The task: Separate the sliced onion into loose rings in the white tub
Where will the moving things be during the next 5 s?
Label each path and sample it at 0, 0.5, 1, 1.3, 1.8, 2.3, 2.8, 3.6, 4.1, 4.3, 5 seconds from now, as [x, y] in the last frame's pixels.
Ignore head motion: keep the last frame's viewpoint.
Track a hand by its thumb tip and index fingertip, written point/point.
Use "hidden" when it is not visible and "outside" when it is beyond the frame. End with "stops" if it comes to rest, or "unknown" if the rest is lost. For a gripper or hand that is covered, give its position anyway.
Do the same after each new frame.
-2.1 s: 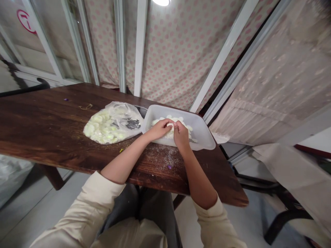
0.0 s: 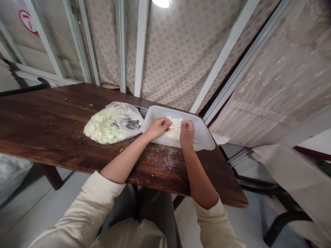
left hand: [172, 123]/[171, 125] [172, 122]/[171, 118] [174, 125]/[169, 128] [174, 125]/[170, 128] [173, 122]/[169, 125] [176, 129]/[177, 126] [174, 124]/[171, 126] [171, 122]/[170, 118] [174, 124]/[169, 129] stops
right hand: [182, 122]/[182, 125] [174, 123]/[173, 128] [175, 125]/[173, 129] [179, 123]/[176, 130] [188, 121]/[184, 125] [179, 121]/[181, 130] [182, 120]/[183, 129] [174, 123]/[173, 127] [176, 123]/[175, 130] [176, 124]/[175, 130] [182, 121]/[181, 124]

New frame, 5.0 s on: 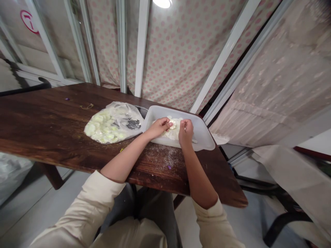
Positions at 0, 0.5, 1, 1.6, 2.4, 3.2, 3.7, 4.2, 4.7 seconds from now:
right hand: [182, 121]/[181, 124] [176, 123]/[176, 128] [176, 124]/[174, 128] [183, 121]/[182, 127] [181, 122]/[180, 125] [175, 124]/[176, 126] [175, 124]/[178, 126] [179, 122]/[179, 123] [175, 123]/[177, 129]

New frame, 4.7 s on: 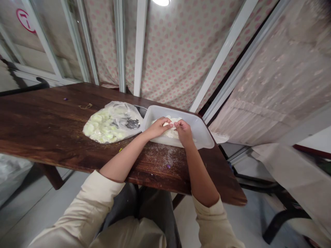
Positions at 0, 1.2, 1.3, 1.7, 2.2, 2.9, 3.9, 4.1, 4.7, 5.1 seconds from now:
left hand: [173, 124]/[172, 126] [168, 118]/[164, 125] [169, 119]/[165, 125] [171, 120]/[168, 125] [172, 123]/[167, 126] [166, 118]/[169, 120] [173, 123]/[169, 128] [172, 123]/[167, 127] [172, 124]/[165, 126] [174, 125]/[168, 125]
right hand: [174, 122]/[176, 128] [182, 121]/[181, 126] [182, 121]/[180, 126] [171, 124]/[171, 125] [175, 123]/[174, 127] [178, 121]/[177, 123] stops

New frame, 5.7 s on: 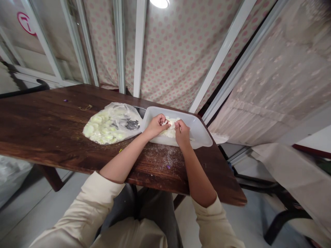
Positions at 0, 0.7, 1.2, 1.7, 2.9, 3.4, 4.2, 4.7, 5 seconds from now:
left hand: [171, 125]/[163, 122] [168, 126]/[163, 122] [169, 125]/[169, 125] [171, 125]/[170, 118] [171, 123]/[166, 128] stops

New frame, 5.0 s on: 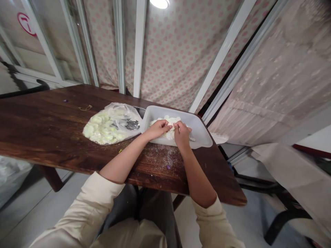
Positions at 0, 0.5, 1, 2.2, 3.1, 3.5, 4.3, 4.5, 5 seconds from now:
left hand: [172, 126]/[167, 130] [173, 125]/[168, 129] [173, 125]/[168, 128] [172, 124]/[171, 126] [171, 123]/[169, 123] [167, 126]/[171, 123] [174, 126]/[169, 130] [174, 127]/[169, 130] [173, 126]/[166, 130]
right hand: [175, 124]/[174, 129] [179, 123]/[177, 129] [175, 123]/[174, 126] [178, 122]/[178, 129] [182, 122]/[181, 127] [172, 124]/[169, 127] [174, 124]/[172, 129] [174, 123]/[173, 126] [175, 123]/[175, 128]

